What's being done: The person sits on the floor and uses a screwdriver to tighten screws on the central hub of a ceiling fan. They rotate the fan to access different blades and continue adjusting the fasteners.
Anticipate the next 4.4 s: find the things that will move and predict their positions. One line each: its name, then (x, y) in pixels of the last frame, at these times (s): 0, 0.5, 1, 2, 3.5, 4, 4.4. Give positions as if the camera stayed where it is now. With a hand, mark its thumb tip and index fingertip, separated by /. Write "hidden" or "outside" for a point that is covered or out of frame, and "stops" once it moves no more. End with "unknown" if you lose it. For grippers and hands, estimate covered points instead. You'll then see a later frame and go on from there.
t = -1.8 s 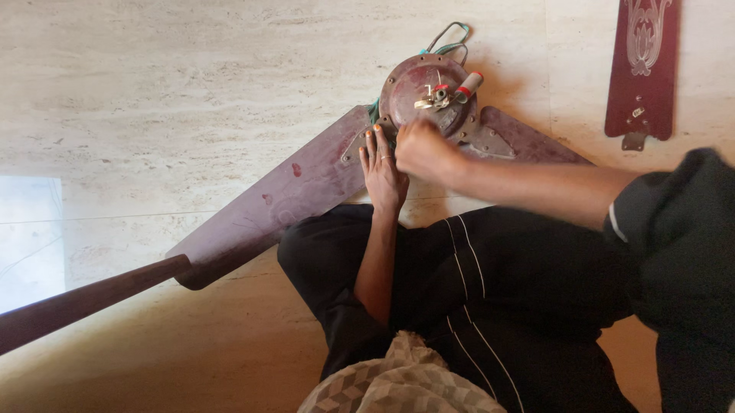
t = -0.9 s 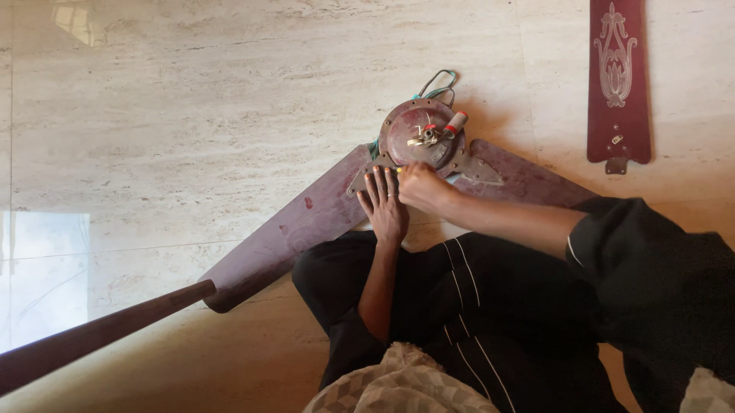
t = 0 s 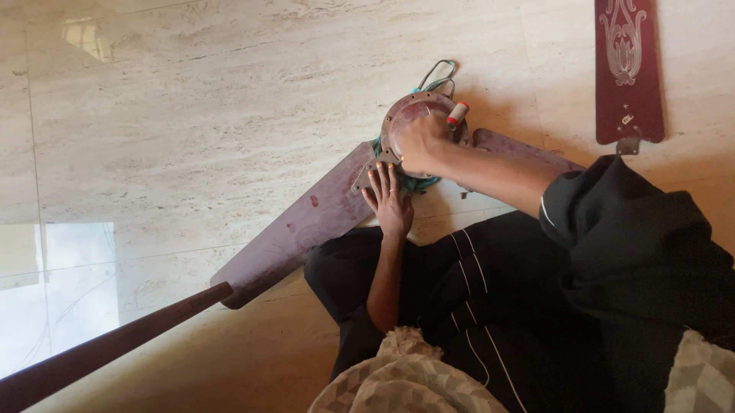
green and yellow screwdriver: hidden hidden (397, 156) (395, 166) (546, 140) (519, 147) (506, 150)
left hand: (409, 196)/(389, 165) (408, 191)/(391, 169) (409, 197)/(388, 165) (412, 210)/(389, 175) (409, 193)/(405, 180) (411, 196)/(414, 189) (406, 197)/(408, 193)
right hand: (414, 157)/(418, 148) (399, 162)/(400, 159) (400, 153)/(403, 144) (397, 153)/(399, 148) (552, 153)/(555, 142) (528, 159)/(529, 148) (515, 161)/(517, 151)

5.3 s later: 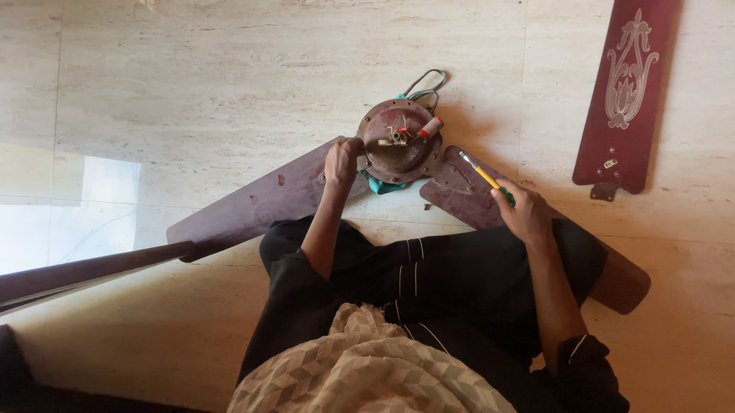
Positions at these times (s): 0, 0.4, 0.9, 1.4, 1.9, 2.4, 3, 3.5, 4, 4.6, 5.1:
green and yellow screwdriver: (488, 179) (487, 178) (485, 181) (485, 181) (486, 182) (482, 184) (479, 208) (438, 203) (407, 196) (391, 195) (400, 192)
right hand: (492, 190)/(498, 180) (491, 191)/(498, 180) (490, 193)/(496, 181) (491, 193)/(497, 181) (492, 194)/(498, 182) (493, 201)/(500, 185) (489, 214)/(502, 201) (449, 212)/(454, 198) (420, 204)/(422, 193) (391, 198)/(391, 189) (402, 197)/(410, 191)

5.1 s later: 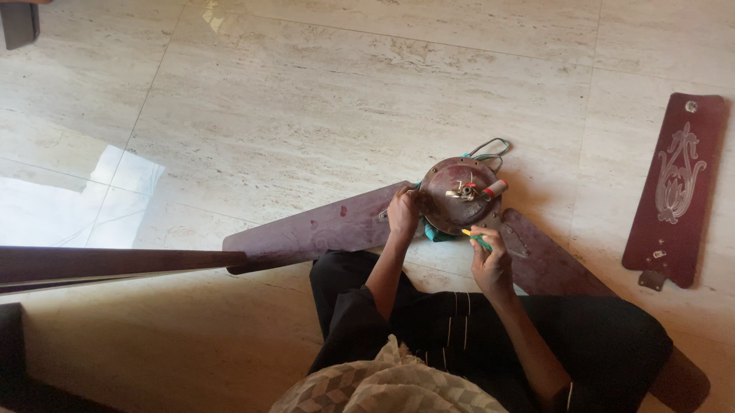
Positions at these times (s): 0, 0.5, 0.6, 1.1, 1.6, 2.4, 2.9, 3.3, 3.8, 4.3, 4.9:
green and yellow screwdriver: (473, 235) (467, 203) (461, 196) (452, 190) (452, 189) (437, 183) (432, 179) stops
left hand: (420, 197)/(421, 196) (425, 194)/(424, 193) (426, 194)/(425, 192) (427, 195)/(428, 191) (429, 195)/(428, 192) (427, 198)/(427, 195) (430, 196)/(426, 179) (426, 187)/(428, 185) (433, 187)/(428, 171) (432, 181)/(430, 159) (426, 181)/(429, 165)
right hand: (472, 241)/(486, 235) (468, 206)/(485, 197) (462, 198)/(479, 188) (452, 192)/(469, 179) (448, 189)/(470, 177) (430, 185)/(429, 176) (426, 180)/(434, 172) (424, 185)/(433, 168) (445, 179)/(437, 169) (429, 181)/(431, 168) (431, 187)/(429, 168)

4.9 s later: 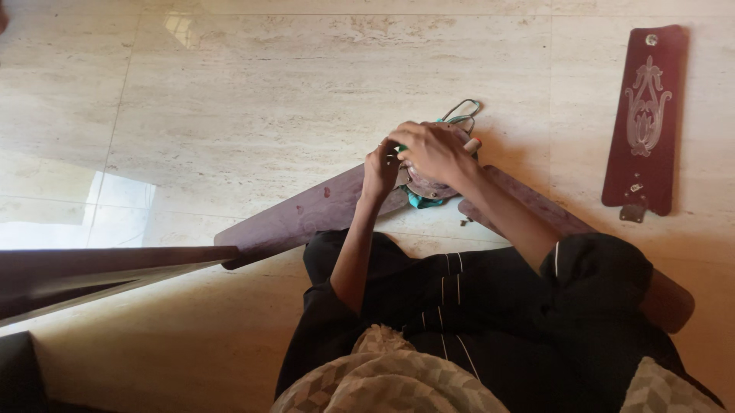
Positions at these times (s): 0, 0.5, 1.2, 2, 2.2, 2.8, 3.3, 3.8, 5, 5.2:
green and yellow screwdriver: (401, 150) (397, 157) (423, 157) (429, 157) (429, 156) (426, 155) (418, 140) (407, 150) stops
left hand: (398, 148)/(399, 131) (395, 159)/(384, 138) (422, 196)/(408, 163) (426, 193)/(412, 161) (425, 194)/(412, 160) (425, 193)/(412, 160) (418, 165)/(410, 139) (417, 152)/(400, 146) (415, 154)/(404, 156) (415, 156)/(404, 153)
right hand: (401, 154)/(396, 134) (402, 156)/(386, 145) (432, 157)/(425, 141) (428, 161)/(433, 149) (427, 161)/(431, 150) (421, 165)/(420, 155) (409, 145)/(419, 127) (415, 151)/(410, 144) stops

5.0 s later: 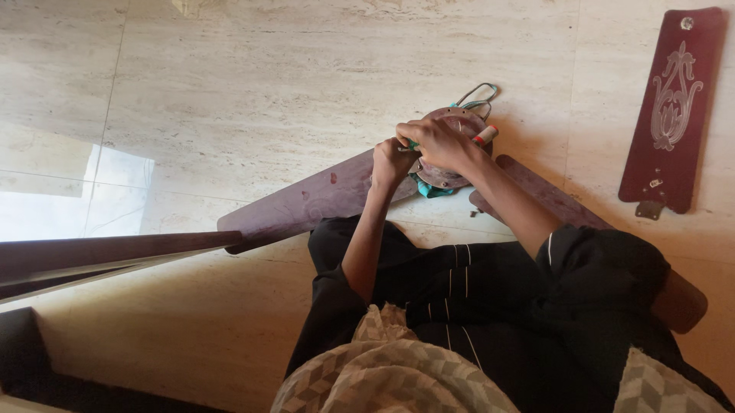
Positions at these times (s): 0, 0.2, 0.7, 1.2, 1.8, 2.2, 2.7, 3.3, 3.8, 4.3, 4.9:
left hand: (419, 149)/(408, 150) (420, 150)/(409, 147) (403, 148)/(407, 141) (411, 147)/(410, 144) (418, 150)/(411, 139) (416, 148)/(408, 136) (416, 141)/(416, 132) (413, 145)/(414, 127) (414, 155)/(414, 139) (409, 171)/(413, 152) (407, 168)/(404, 164)
right hand: (423, 143)/(412, 142) (423, 145)/(411, 143) (422, 135)/(410, 131) (417, 138)/(416, 132) (416, 145)/(404, 144) (400, 142)/(398, 133) (402, 145)/(415, 131) (401, 145)/(418, 134) (412, 142)/(416, 139) (429, 153)/(423, 152) (417, 163)/(403, 149)

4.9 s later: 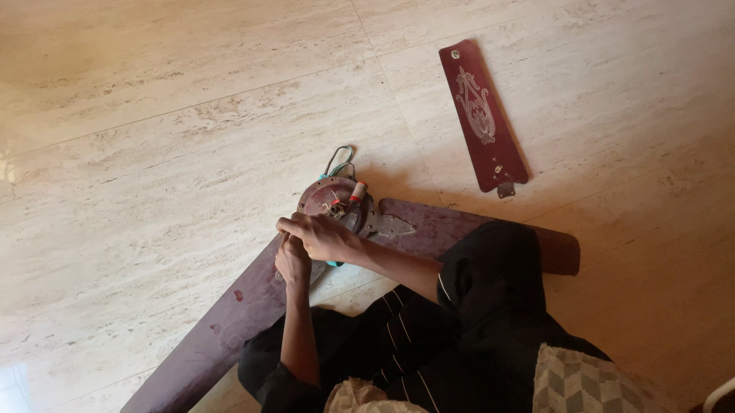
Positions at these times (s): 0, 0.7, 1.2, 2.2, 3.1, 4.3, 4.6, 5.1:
left hand: (300, 240)/(296, 237) (304, 240)/(298, 236) (302, 240)/(298, 237) (306, 235)/(303, 226) (303, 229)/(299, 232) (304, 227)/(308, 225) (316, 253)/(297, 229) (322, 254)/(299, 226)
right hand: (304, 236)/(284, 230) (305, 234)/(287, 228) (306, 235)/(286, 227) (306, 239)/(288, 231) (310, 231)/(297, 220) (308, 232)/(294, 220) (320, 224)/(315, 218) (317, 223)/(321, 223)

